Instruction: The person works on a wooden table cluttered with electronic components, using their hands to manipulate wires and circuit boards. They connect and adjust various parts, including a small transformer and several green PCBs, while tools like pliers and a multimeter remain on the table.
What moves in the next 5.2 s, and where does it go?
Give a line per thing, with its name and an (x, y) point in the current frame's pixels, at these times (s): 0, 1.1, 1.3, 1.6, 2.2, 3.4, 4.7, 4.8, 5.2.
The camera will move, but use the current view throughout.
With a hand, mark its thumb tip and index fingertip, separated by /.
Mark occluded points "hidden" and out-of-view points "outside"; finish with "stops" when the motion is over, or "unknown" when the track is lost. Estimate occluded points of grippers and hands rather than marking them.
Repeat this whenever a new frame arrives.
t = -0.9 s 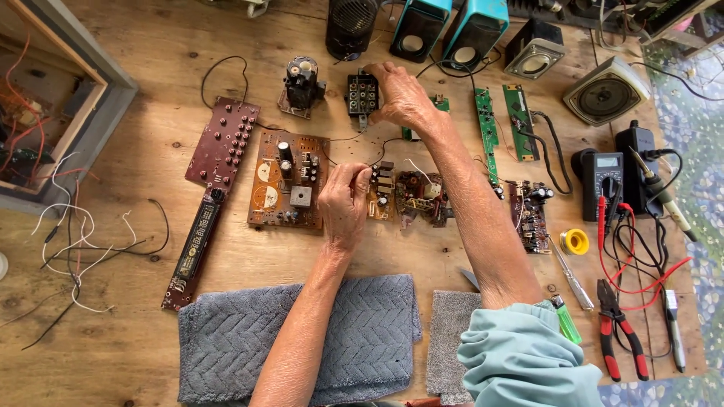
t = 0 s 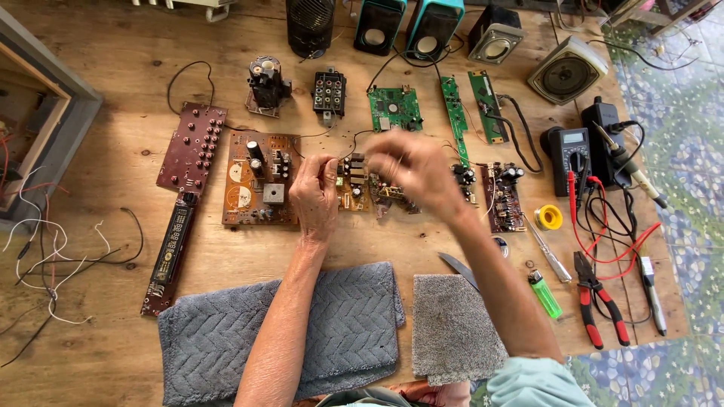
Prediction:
right hand: (367, 160)/(363, 151) (337, 267)/(350, 281) (336, 267)/(350, 281) (336, 269)/(350, 280) (335, 270)/(348, 280) (340, 268)/(351, 282) (350, 269)/(359, 284) stops

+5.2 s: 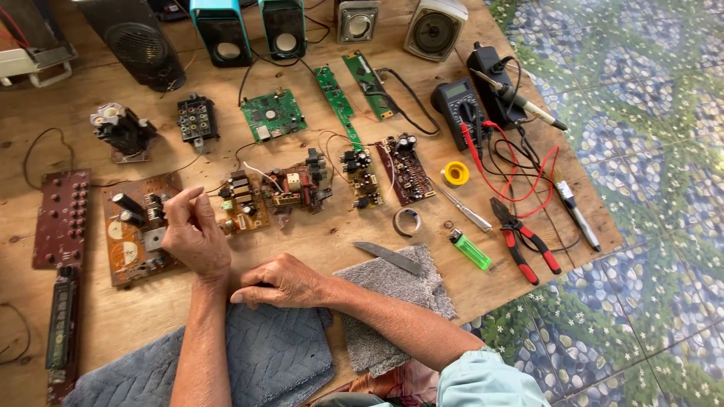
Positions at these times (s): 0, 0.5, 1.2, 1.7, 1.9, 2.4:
left hand: (198, 191)/(199, 189) (201, 192)/(199, 190) (203, 191)/(203, 190) (212, 187)/(203, 190) stops

